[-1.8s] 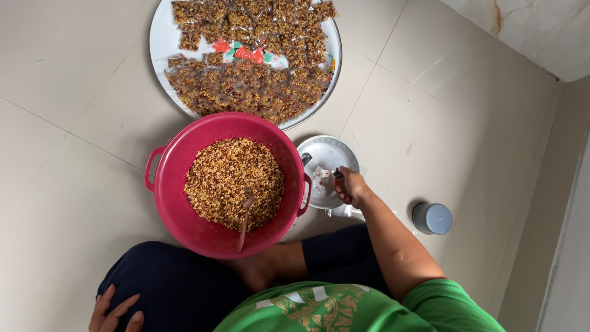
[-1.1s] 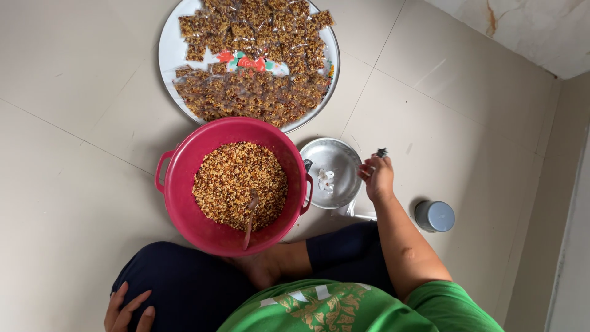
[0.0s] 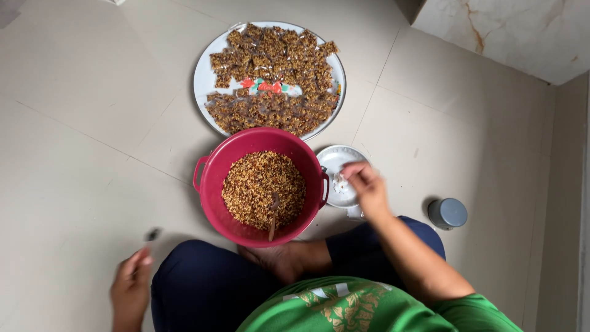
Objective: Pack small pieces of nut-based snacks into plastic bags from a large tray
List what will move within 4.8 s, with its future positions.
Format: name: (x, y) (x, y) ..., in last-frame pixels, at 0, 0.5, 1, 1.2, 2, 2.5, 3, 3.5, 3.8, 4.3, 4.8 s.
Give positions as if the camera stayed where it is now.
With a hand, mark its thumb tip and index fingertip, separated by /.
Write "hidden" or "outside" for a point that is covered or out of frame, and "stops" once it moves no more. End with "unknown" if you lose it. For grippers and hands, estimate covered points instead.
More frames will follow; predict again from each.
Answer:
small lighter with black top: (148, 243) (133, 289) (150, 277) (141, 326) outside stops
small clear bag of nut snack: hidden hidden hidden hidden hidden hidden hidden hidden hidden (312, 98) (325, 108)
left hand: (146, 260)/(144, 249) (142, 299)/(135, 306) (147, 287)/(146, 281) (150, 331)/outside (147, 299)/(108, 292) (147, 298)/(114, 294) (182, 252)/(178, 238) (204, 232)/(191, 213) (206, 230)/(202, 219) (205, 229)/(201, 226) (203, 235)/(202, 228)
right hand: (348, 173)/(346, 175) (373, 182)/(372, 183) (376, 181)/(376, 183) (372, 184)/(371, 185) (374, 173)/(372, 174) (378, 168)/(375, 168) (374, 175)/(377, 165) (367, 164)/(370, 160) (335, 118)/(333, 111) (319, 101)/(315, 99) (340, 100)/(339, 102)

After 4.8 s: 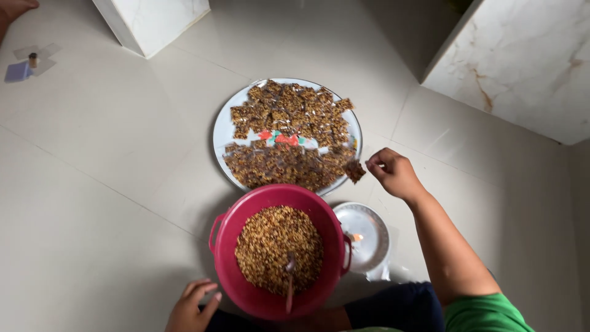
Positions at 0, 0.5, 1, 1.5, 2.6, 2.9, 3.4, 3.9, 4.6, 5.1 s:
red plastic basin of nut mix: (279, 252) (279, 252) (279, 252) (281, 248) (253, 242) stops
small metal plate with candle: (358, 237) (358, 237) (358, 237) (358, 237) (358, 237) (358, 237) (345, 244) (337, 250) stops
small clear bag of nut snack: (355, 171) (348, 318) (337, 296) (345, 288) (293, 331) outside (306, 318) (313, 307) outside (284, 314)
left hand: (218, 296)/(216, 286) (350, 320)/(344, 290) (333, 288)/(335, 282) (338, 275)/(341, 275) (294, 321)/(293, 322) outside (300, 314)/(304, 315) (307, 299)/(309, 297) (272, 323)/(272, 323) (274, 318)/(277, 312)
right hand: (371, 165)/(370, 166) (352, 322)/(356, 318) (340, 281)/(340, 276) (349, 274)/(349, 272) (357, 280)/(332, 274) (399, 232)/(396, 221) (377, 238)/(375, 223) (373, 240)/(372, 226) (302, 292)/(307, 287) (302, 311)/(297, 312)

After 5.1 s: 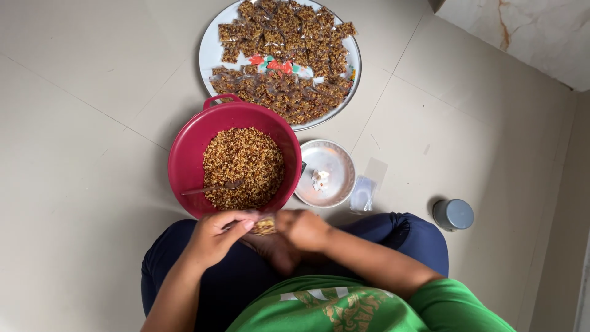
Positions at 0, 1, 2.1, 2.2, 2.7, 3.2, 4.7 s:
small clear bag of nut snack: (264, 224) (310, 232) (316, 214) (317, 214) (315, 212) (312, 209) (308, 205)
left hand: (252, 223)/(255, 220) (308, 227)/(309, 227) (308, 196)/(311, 192) (306, 196)/(310, 193) (305, 197)/(307, 193) stops
right hand: (282, 225)/(278, 227) (337, 201)/(337, 199) (323, 195)/(322, 191) (322, 195)/(321, 191) (320, 199)/(318, 195) (316, 199)/(317, 195) (319, 192)/(320, 194)

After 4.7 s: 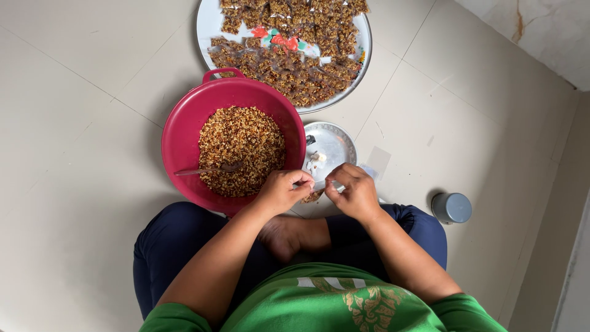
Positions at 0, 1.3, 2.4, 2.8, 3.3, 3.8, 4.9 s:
small clear bag of nut snack: (314, 193) (316, 196) (344, 185) (335, 180) (336, 176) stops
left hand: (310, 186)/(311, 185) (311, 190)/(312, 190) (326, 181)/(326, 184) (320, 176)/(320, 180) (322, 170)/(321, 175) (321, 169)/(321, 173) (320, 166)/(320, 168)
right hand: (327, 181)/(328, 182) (329, 184)/(331, 185) (339, 171)/(339, 168) (333, 165)/(332, 164) (333, 161)/(331, 160) (335, 158)/(340, 152) (335, 154)/(341, 150)

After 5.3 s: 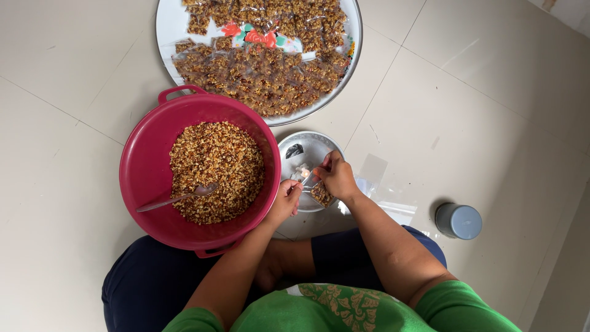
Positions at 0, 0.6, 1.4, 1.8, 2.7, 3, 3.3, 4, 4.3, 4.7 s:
small clear bag of nut snack: (321, 191) (318, 194) (316, 198) (316, 197) (321, 196) (320, 205) (322, 215) (322, 215) (319, 211) (314, 200)
left hand: (301, 186)/(302, 187) (297, 189)/(299, 189) (297, 192)/(298, 194) (298, 188)/(299, 191) (302, 188)/(303, 190) (303, 195)/(306, 195) (306, 203)/(309, 204) (302, 196)/(303, 196) (307, 192)/(307, 192) (301, 185)/(302, 185)
right hand: (313, 172)/(322, 167) (309, 176)/(319, 170) (306, 180)/(316, 173) (310, 177)/(320, 171) (319, 174)/(322, 169) (314, 180)/(316, 180) (317, 193)/(318, 192) (311, 200)/(314, 196) (309, 199)/(312, 195) (310, 185)/(312, 183)

